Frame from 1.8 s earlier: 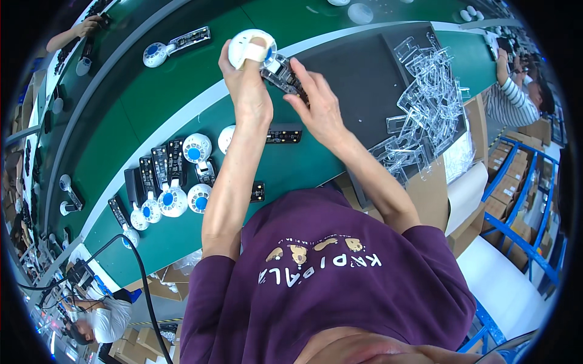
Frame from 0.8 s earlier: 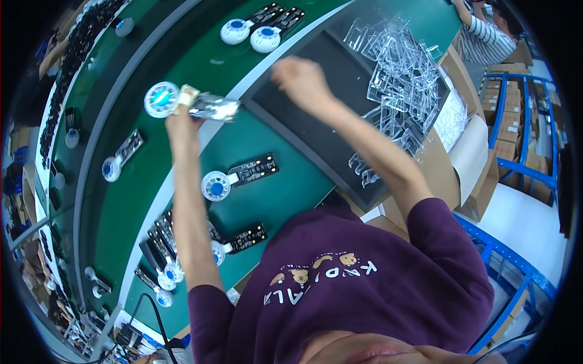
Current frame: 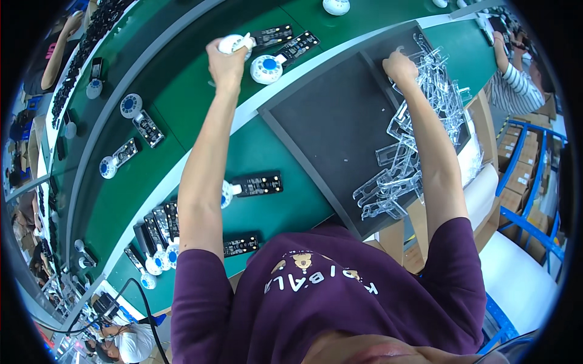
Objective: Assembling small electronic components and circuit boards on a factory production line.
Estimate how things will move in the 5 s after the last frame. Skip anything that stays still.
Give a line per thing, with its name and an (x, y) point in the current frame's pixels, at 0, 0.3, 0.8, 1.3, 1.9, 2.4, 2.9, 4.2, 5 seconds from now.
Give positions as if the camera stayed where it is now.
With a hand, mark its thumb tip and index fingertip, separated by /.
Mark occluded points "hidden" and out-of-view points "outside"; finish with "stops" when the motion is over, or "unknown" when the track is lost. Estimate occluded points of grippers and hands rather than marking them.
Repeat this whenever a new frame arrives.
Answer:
white handheld fan with black handle: (251, 41) (160, 109) (185, 178) (158, 226) (187, 146) (129, 128) (86, 232) stops
white handheld fan with black handle: (282, 59) (282, 59) (282, 59) (282, 59) (282, 59) (282, 59) (191, 116) (225, 135) (204, 71)
white handheld fan with black handle: hidden hidden hidden (265, 32) (265, 32) (265, 32) (265, 32) (265, 32) (167, 101)
clear plastic cover: (401, 56) (378, 80) (192, 216) (177, 243) (219, 151) (125, 216) (91, 247) stops
clear plastic cover: hidden hidden hidden hidden hidden (424, 49) (419, 50) (246, 137) (219, 70)
left hand: (243, 40)/(219, 41) (181, 57)/(147, 56) (214, 100)/(194, 100) (210, 134)/(211, 116) (183, 124)/(186, 115) (150, 136)/(139, 142) (174, 121)/(154, 124) (214, 133)/(211, 126) (177, 115)/(154, 118)
right hand: (389, 60)/(398, 63) (382, 68)/(381, 57) (245, 146)/(250, 110) (238, 153)/(232, 123) (268, 98)/(261, 116) (414, 54)/(433, 62) (415, 59)/(410, 63) (259, 101)/(252, 105) (311, 27)/(313, 29)

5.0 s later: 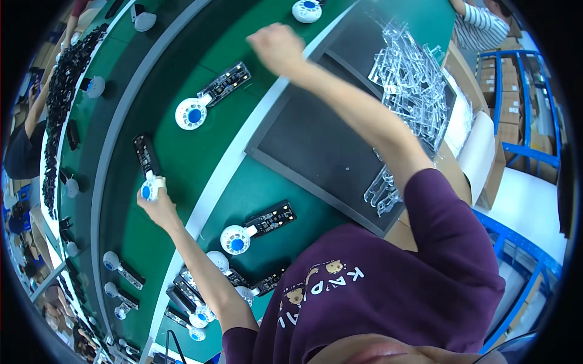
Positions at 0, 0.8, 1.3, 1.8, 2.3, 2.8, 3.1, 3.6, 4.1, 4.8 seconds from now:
white handheld fan with black handle: (148, 171) (199, 212) (191, 197) (201, 198) (173, 201) (209, 216) (204, 216) (186, 226) (210, 250) (131, 219)
clear plastic cover: hidden hidden (391, 38) (376, 83) (217, 209) (225, 215) (225, 211) (214, 217) (225, 216) (149, 223)
left hand: (163, 179)/(143, 188) (184, 214)/(174, 199) (221, 193)/(198, 168) (211, 215)/(206, 176) (142, 185)/(140, 169) (176, 203)/(181, 188) (183, 208)/(173, 196) (183, 231)/(180, 202) (216, 254)/(196, 230) (128, 215)/(129, 213)
right hand: (262, 41)/(265, 42) (393, 61)/(377, 42) (395, 49)/(391, 33) (380, 94)/(370, 78) (242, 236)/(220, 198) (246, 226)/(225, 205) (244, 222)/(223, 201) (230, 223)/(204, 202) (235, 164)/(224, 185) (351, 46)/(349, 33)

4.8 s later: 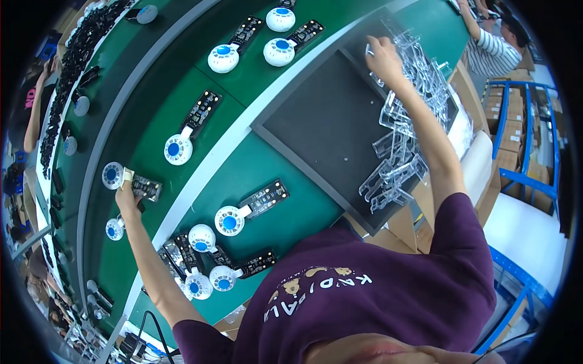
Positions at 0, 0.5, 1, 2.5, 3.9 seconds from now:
white handheld fan with black handle: (129, 181) (121, 195) stops
white handheld fan with black handle: (189, 130) (177, 148) (190, 248) (157, 201) (109, 291)
white handheld fan with black handle: (233, 47) (233, 47) (233, 47) (233, 47) (179, 163)
clear plastic cover: (146, 188) (133, 204) (133, 204) (133, 204) hidden
clear plastic cover: (373, 56) (341, 82) (330, 99) (193, 181) hidden
left hand: (128, 174)/(128, 175) (165, 150)/(161, 154) (163, 156)/(163, 143) (155, 175)/(164, 164) (128, 159)/(143, 143)
right hand: (367, 50)/(367, 38) (356, 77)/(362, 60) (339, 107)/(333, 87) (211, 144)/(212, 147) (392, 73)/(386, 58)

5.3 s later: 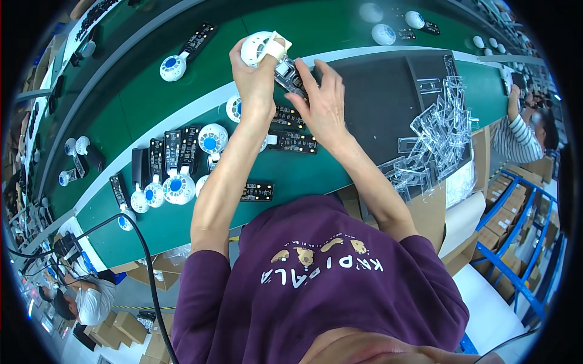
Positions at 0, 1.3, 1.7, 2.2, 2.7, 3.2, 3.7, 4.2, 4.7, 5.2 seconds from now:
white handheld fan with black handle: (273, 62) (116, 100) stops
white handheld fan with black handle: (186, 55) (144, 83) (139, 56) (274, 37) (256, 68) (214, 80) (171, 98) (154, 62) (85, 123) (85, 123)
white handheld fan with black handle: hidden (321, 11) (321, 11) (321, 11) (321, 11) (321, 11) (321, 11) (321, 11) (205, 43) (196, 29)
white handheld fan with black handle: hidden (339, 30) (339, 30) (339, 30) (339, 30) (339, 30) (339, 30) (226, 68) (256, 75) (284, 106)
clear plastic cover: (291, 78) (124, 95) stops
clear plastic cover: hidden hidden (429, 87) (393, 86) (387, 93) (234, 91) (200, 99) (157, 78) (149, 72) (149, 72)
left hand: (276, 44)/(250, 40) (136, 89)/(136, 95) (122, 46)/(111, 42) (217, 7)/(240, 12) (237, 35)/(246, 34) (240, 48)/(222, 48) (216, 70)/(225, 64) (165, 51)/(170, 55) (197, 51)/(191, 55) (155, 17)/(155, 17)
right hand: (295, 89)/(303, 59) (319, 25)/(324, 25) (435, 93)/(434, 84) (403, 90)/(400, 90) (391, 103)/(390, 83) (270, 100)/(275, 68) (248, 89)/(248, 70) (234, 65)/(236, 58) (284, 96)/(283, 72) (420, 94)/(421, 96)

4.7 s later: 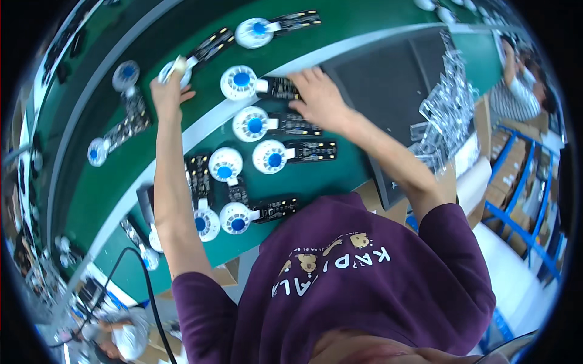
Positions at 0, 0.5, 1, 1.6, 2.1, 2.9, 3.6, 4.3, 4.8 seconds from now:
white handheld fan with black handle: (194, 59) (220, 46) (385, 50) (344, 79) (296, 92) (266, 91) (199, 57) stops
white handheld fan with black handle: (261, 86) (300, 115) stops
white handheld fan with black handle: (275, 28) (275, 28) (275, 28) (275, 28) (275, 28) (275, 28) (131, 126) (323, 70) (298, 72)
clear plastic cover: hidden hidden (435, 77) (409, 90) (315, 105) (303, 84) (223, 47) stops
clear plastic cover: hidden hidden hidden hidden hidden hidden hidden (345, 85) (322, 88)
left hand: (184, 66)/(177, 71) (128, 42)/(127, 41) (260, 10)/(279, 18) (277, 34)/(280, 34) (267, 49)/(243, 46) (286, 66)/(259, 51) (114, 129)/(111, 127) (313, 35)/(296, 31) (300, 56)/(295, 49)
right hand: (293, 102)/(288, 76) (427, 80)/(427, 81) (427, 77)/(426, 74) (392, 95)/(388, 71) (295, 102)/(309, 64) (323, 37)/(300, 52) (413, 66)/(417, 68) (362, 107)/(368, 76) (327, 106)/(336, 70)

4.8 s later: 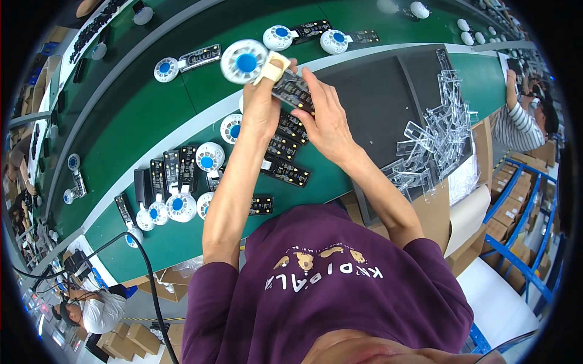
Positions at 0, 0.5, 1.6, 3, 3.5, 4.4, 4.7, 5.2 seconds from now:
white handheld fan with black handle: (269, 75) (235, 87) hidden (136, 94) stops
white handheld fan with black handle: (294, 35) (294, 35) (223, 34) (250, 66) (172, 58) (148, 81) stops
white handheld fan with black handle: (347, 40) (347, 40) (347, 40) (347, 40) (347, 40) (219, 65) (220, 66) (200, 78)
clear plastic cover: (293, 91) (269, 87) hidden (94, 154) stops
clear plastic cover: hidden hidden (420, 55) (286, 74) (189, 64) (160, 85) stops
clear plastic cover: hidden hidden hidden hidden hidden (291, 48) (243, 64) (233, 77)
left hand: (270, 61)/(272, 57) (257, 73)/(251, 65) (204, 34)/(172, 37) (269, 58)/(254, 49) (172, 54)/(171, 59) (202, 66)/(198, 66) (199, 52)/(204, 54) (202, 64)/(212, 56)
right hand: (297, 108)/(303, 74) (294, 67)/(285, 80) (427, 57)/(426, 49) (320, 57)/(293, 68) (440, 60)/(446, 67) (306, 59)/(303, 46) (253, 78)/(245, 52) (246, 87)/(236, 54)

